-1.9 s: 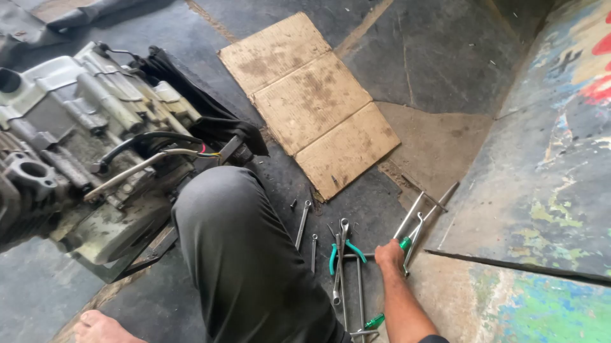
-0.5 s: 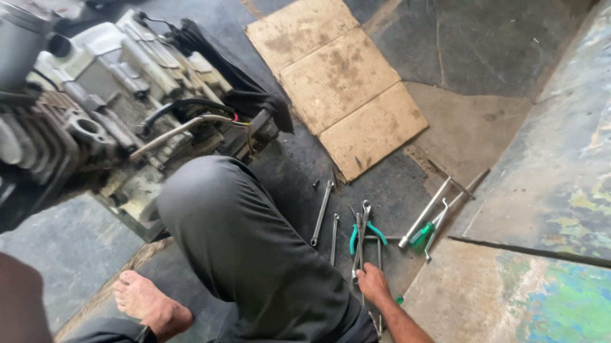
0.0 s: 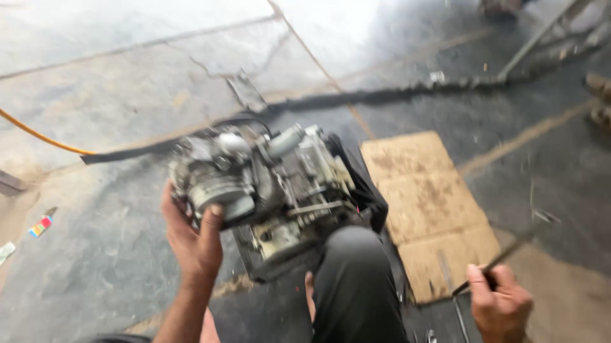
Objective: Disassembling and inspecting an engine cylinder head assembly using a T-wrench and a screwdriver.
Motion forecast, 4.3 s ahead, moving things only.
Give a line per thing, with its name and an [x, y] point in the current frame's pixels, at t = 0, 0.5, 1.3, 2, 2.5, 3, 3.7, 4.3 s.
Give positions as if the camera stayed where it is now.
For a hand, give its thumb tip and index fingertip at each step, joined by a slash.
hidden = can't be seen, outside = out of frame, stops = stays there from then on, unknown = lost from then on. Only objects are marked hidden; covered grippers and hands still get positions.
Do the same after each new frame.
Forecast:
metal T-handle socket wrench: [489, 270] [360, 167] [330, 236] [309, 255] [309, 256] [293, 248] [307, 247] [311, 241]
left hand: [215, 205]/[170, 178] [216, 203]/[168, 178] [221, 203]/[168, 180] [222, 203]/[171, 178] stops
right hand: [471, 269]/[477, 275] [427, 221]/[401, 196] [330, 232]/[339, 224] [310, 248]/[324, 233] [304, 247]/[323, 233] [295, 244]/[313, 233] [305, 241]/[321, 225] [308, 236]/[326, 224]

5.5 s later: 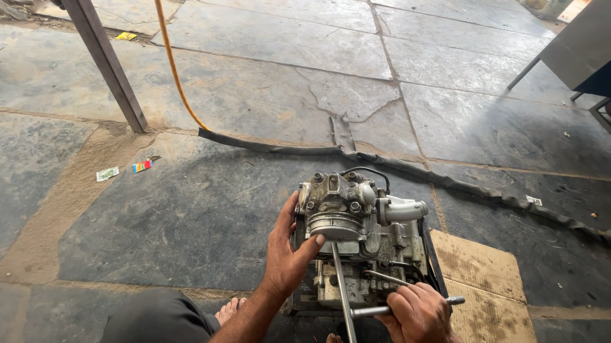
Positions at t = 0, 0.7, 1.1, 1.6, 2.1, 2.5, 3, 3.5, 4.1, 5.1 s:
metal T-handle socket wrench: [367, 312] [367, 306] [371, 311] [377, 308] [368, 304] [366, 299] [469, 272] [411, 295] [406, 287] [410, 287]
left hand: [320, 238]/[297, 193] [322, 236]/[297, 193] [281, 218]/[289, 193] [299, 224]/[302, 238] [308, 231]/[307, 240] [305, 230]/[305, 239] [304, 230]/[302, 239] stops
right hand: [372, 309]/[396, 309] [372, 305]/[396, 307] [376, 313]/[399, 310] [380, 310]/[399, 298] [372, 305]/[391, 300] [371, 304]/[392, 302] [446, 297]/[429, 287] [411, 320]/[397, 321] [400, 316]/[381, 316] [398, 315]/[383, 309]

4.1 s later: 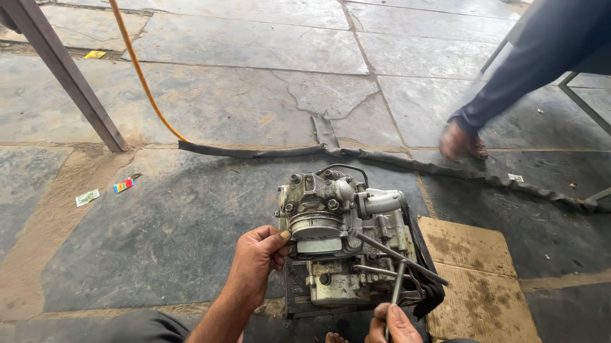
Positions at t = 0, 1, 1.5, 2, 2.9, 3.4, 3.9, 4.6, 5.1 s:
metal T-handle socket wrench: [398, 280] [402, 280] [404, 282] [364, 326] [352, 301] [375, 313] [354, 309] [340, 306] [348, 296]
right hand: [395, 309]/[376, 312] [393, 309]/[378, 305] [398, 306]/[383, 308] [370, 315]/[381, 307] [358, 304]/[373, 293] [378, 301]/[390, 297] [363, 311]/[377, 304] [350, 310]/[364, 304] [357, 300]/[371, 290]

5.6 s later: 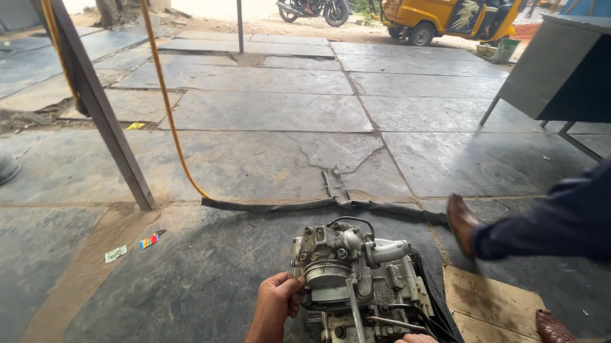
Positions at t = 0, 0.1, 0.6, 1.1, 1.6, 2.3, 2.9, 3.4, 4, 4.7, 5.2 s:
metal T-handle socket wrench: outside [344, 342] [330, 339] outside outside outside outside outside outside outside outside
left hand: [301, 279]/[298, 292] [301, 279]/[297, 292] [299, 281]/[295, 294] [320, 289]/[284, 252] [329, 288]/[293, 249] [329, 285]/[294, 248] [325, 287]/[291, 255] [326, 288]/[294, 255] [325, 287]/[295, 255] [332, 286]/[296, 252] [331, 284]/[294, 251]

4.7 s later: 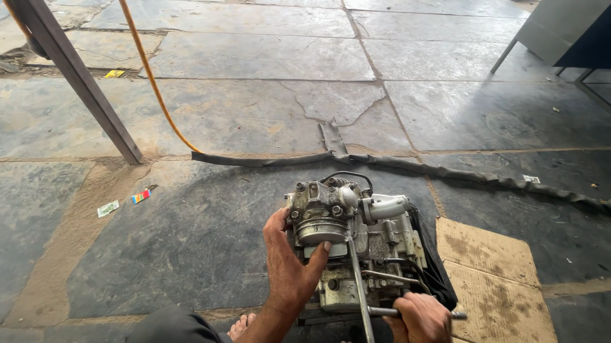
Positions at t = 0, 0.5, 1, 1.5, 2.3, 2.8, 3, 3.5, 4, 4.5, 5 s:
metal T-handle socket wrench: [381, 312] [381, 324] [335, 316] [340, 312] [366, 308] [372, 310] [373, 310] [377, 308] [373, 313] [360, 309] [347, 307]
left hand: [325, 243]/[285, 210] [323, 242]/[283, 208] [280, 234]/[282, 212] [294, 242]/[286, 212] [298, 240]/[296, 235] [298, 240]/[292, 233] [299, 243]/[295, 237] [316, 243]/[297, 227] [316, 243]/[296, 228] [321, 245]/[278, 217] [319, 246]/[276, 211]
right hand: [386, 319]/[399, 315] [381, 324]/[396, 314] [341, 319]/[357, 310] [346, 313]/[364, 309] [370, 310]/[384, 302] [372, 309]/[390, 303] [374, 310]/[390, 302] [383, 310]/[399, 308] [377, 310]/[397, 310] [365, 309]/[387, 303] [351, 306]/[375, 304]

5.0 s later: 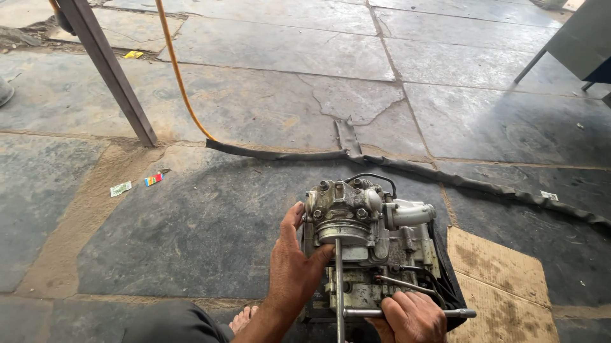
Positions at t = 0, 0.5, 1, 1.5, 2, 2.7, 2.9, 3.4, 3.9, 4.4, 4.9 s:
metal T-handle socket wrench: [360, 313] [350, 315] [357, 314] [356, 317] [399, 329] [393, 323] [401, 322] [396, 326] [421, 340] [386, 322] [367, 314]
left hand: [338, 248]/[296, 208] [340, 246]/[300, 209] [340, 247]/[299, 209] [340, 246]/[296, 213] [342, 249]/[297, 211] [342, 248]/[300, 211] [344, 246]/[303, 208] [351, 246]/[304, 208] stops
right hand: [365, 312]/[390, 312] [357, 315]/[376, 309] [360, 316]/[378, 311] [356, 322]/[377, 314] [404, 319]/[414, 314] [397, 321]/[417, 325] [402, 320]/[420, 323] [396, 321]/[416, 325] [414, 323]/[425, 321] [388, 316]/[400, 317] [368, 317]/[390, 315]

